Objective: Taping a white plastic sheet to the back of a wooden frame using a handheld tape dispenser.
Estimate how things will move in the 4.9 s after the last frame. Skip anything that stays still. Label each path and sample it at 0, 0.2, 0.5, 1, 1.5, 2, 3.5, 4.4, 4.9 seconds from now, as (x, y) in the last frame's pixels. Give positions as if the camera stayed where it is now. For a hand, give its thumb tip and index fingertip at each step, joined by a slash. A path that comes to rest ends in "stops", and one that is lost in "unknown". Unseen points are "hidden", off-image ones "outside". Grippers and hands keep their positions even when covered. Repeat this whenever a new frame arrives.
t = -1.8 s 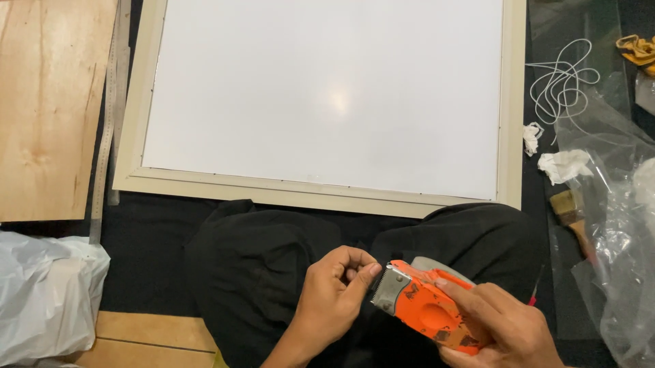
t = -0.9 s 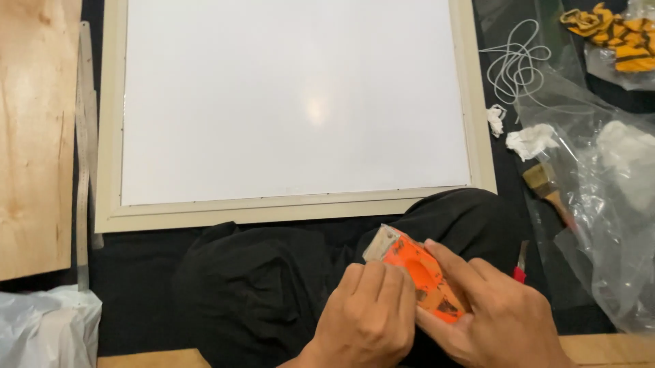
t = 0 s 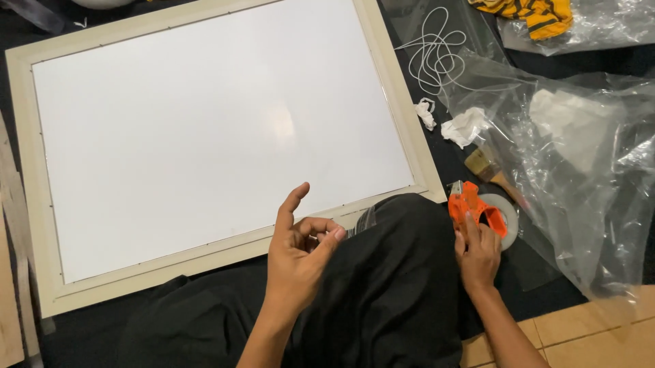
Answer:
clear tape strip: (360, 223) (354, 217) (354, 221) (391, 184) (432, 156) (424, 184) (479, 210) (371, 196) (390, 153)
left hand: (341, 233)/(309, 186) (338, 224)/(309, 182) (341, 215)/(338, 160) (384, 179)/(377, 137) (378, 181)/(383, 171) (385, 188)/(386, 172) (373, 247)/(353, 254) (352, 169)/(340, 146) (320, 177)/(311, 162)
right hand: (462, 233)/(468, 215) (464, 237)/(473, 217) (543, 253)/(544, 240) (396, 192)/(395, 182) (436, 167)/(433, 166) (434, 185)/(433, 184) (488, 220)/(491, 196) (379, 198)/(387, 190) (398, 162)/(407, 152)

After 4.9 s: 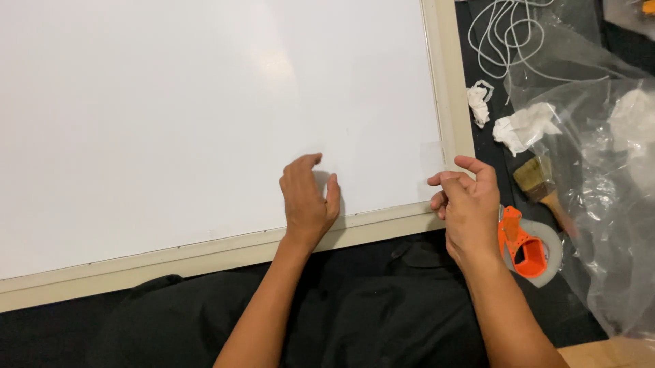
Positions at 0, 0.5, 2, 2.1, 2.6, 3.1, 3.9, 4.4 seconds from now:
clear tape strip: (433, 164) (420, 197) (394, 198) (394, 196) (377, 181) (387, 199) (392, 210) (388, 210)
left hand: (332, 180)/(322, 159) (372, 190)/(367, 164) (389, 196)/(384, 201) (392, 197)/(388, 202) (380, 194)/(380, 196) (384, 203)/(380, 203) (398, 191)/(381, 125) (394, 193)/(381, 123)
right hand: (445, 180)/(457, 164) (434, 203)/(446, 189) (409, 202)/(416, 185) (407, 205)/(414, 186) (411, 214)/(418, 199) (402, 207)/(398, 205) (404, 215)/(400, 214) (401, 213)/(398, 214)

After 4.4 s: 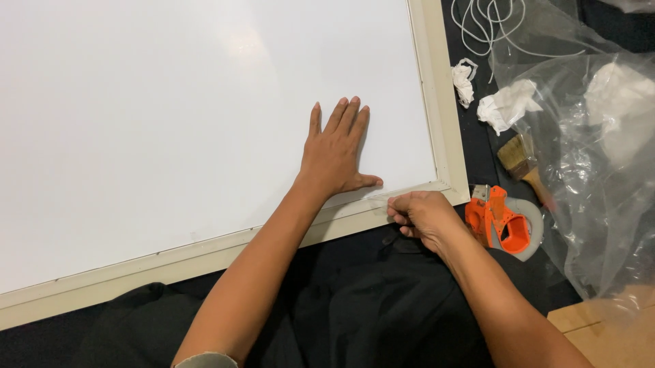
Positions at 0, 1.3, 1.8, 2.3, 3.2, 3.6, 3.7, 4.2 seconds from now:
left hand: (384, 184)/(368, 111) (378, 193)/(388, 105) (378, 192)/(390, 105) (380, 195)/(391, 105) (385, 203)/(397, 106) (380, 200)/(396, 108) (375, 202)/(396, 110) (364, 198)/(396, 113)
right hand: (391, 203)/(389, 204) (389, 202)/(392, 202) (388, 208)/(393, 200) (392, 206)/(405, 193) (412, 188)/(417, 176) (420, 181)/(422, 167) stops

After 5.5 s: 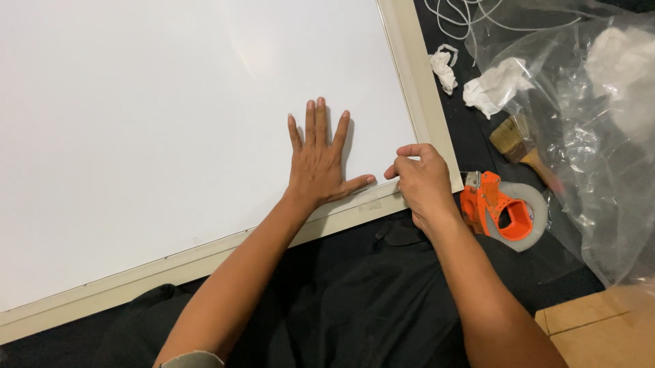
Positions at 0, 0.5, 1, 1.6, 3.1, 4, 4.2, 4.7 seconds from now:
orange tape dispenser: (501, 212) (501, 212) (501, 212) (501, 212) (521, 214) outside outside outside
left hand: (378, 178)/(349, 111) (382, 194)/(345, 126) (381, 250)/(376, 192) (359, 186)/(356, 143) (384, 337)/(382, 291) outside outside outside
right hand: (399, 169)/(399, 154) (397, 167)/(395, 151) (397, 166)/(396, 150) (404, 163)/(403, 146) (539, 243)/(545, 206) outside outside outside

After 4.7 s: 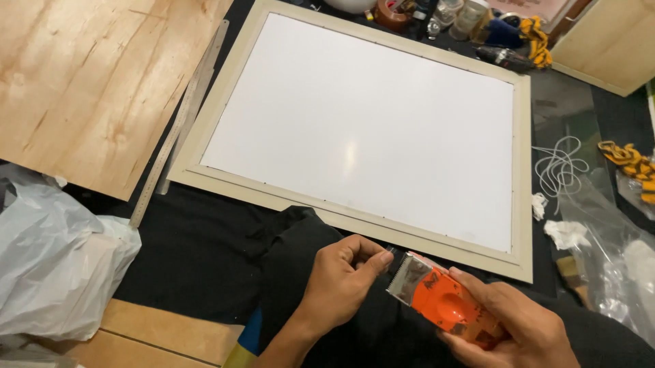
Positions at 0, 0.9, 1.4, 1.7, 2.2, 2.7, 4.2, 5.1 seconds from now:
orange tape dispenser: (445, 303) (415, 228) (560, 194) (591, 242) (568, 314) hidden hidden hidden
clear tape strip: (395, 264) (485, 223) (551, 193) (483, 200) (441, 216) (320, 199) (222, 169) (224, 163)
left hand: (386, 253)/(385, 260) (391, 190)/(382, 211) (519, 204)/(521, 196) (462, 207)/(445, 163) (428, 214)/(415, 200) (316, 206)/(290, 189) (222, 172)/(212, 182) (217, 172)/(212, 179)
right hand: (443, 331)/(455, 266) (411, 253)/(424, 205) (540, 210)/(567, 188) (578, 260)/(605, 240) (543, 315)/(553, 299) (488, 195)/(489, 183) (252, 149)/(241, 147) (239, 156)/(237, 158)

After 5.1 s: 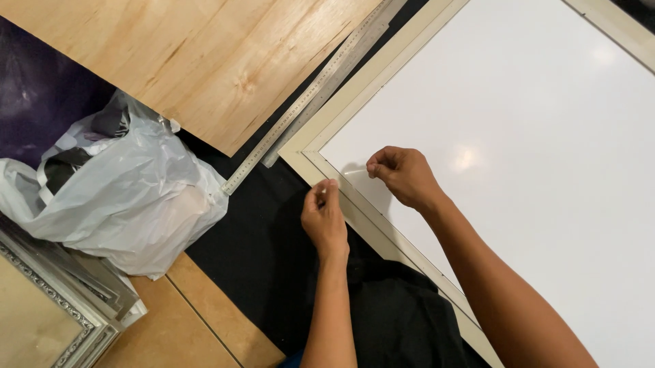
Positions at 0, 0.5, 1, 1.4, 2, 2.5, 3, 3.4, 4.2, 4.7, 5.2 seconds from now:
clear tape strip: (351, 177) (359, 182) (363, 186) (360, 187) (352, 185) (347, 187) stops
left hand: (338, 181)/(327, 180) (349, 185)/(349, 187) (354, 186)/(352, 189) (351, 188)/(349, 192) (349, 187)/(349, 191) (350, 186)/(348, 189) (335, 186)/(341, 190) (333, 189)/(331, 191) (331, 188)/(327, 192) (331, 187)/(329, 191) (324, 188)/(322, 191)
right hand: (372, 171)/(368, 172) (381, 166)/(376, 163) (388, 158)/(384, 153) (373, 173)/(370, 161) (362, 179)/(370, 160) (349, 184)/(366, 159) (348, 183)/(367, 157) (351, 185)/(368, 158) (360, 195)/(368, 154) (344, 182)/(368, 152) (356, 173)/(364, 143)

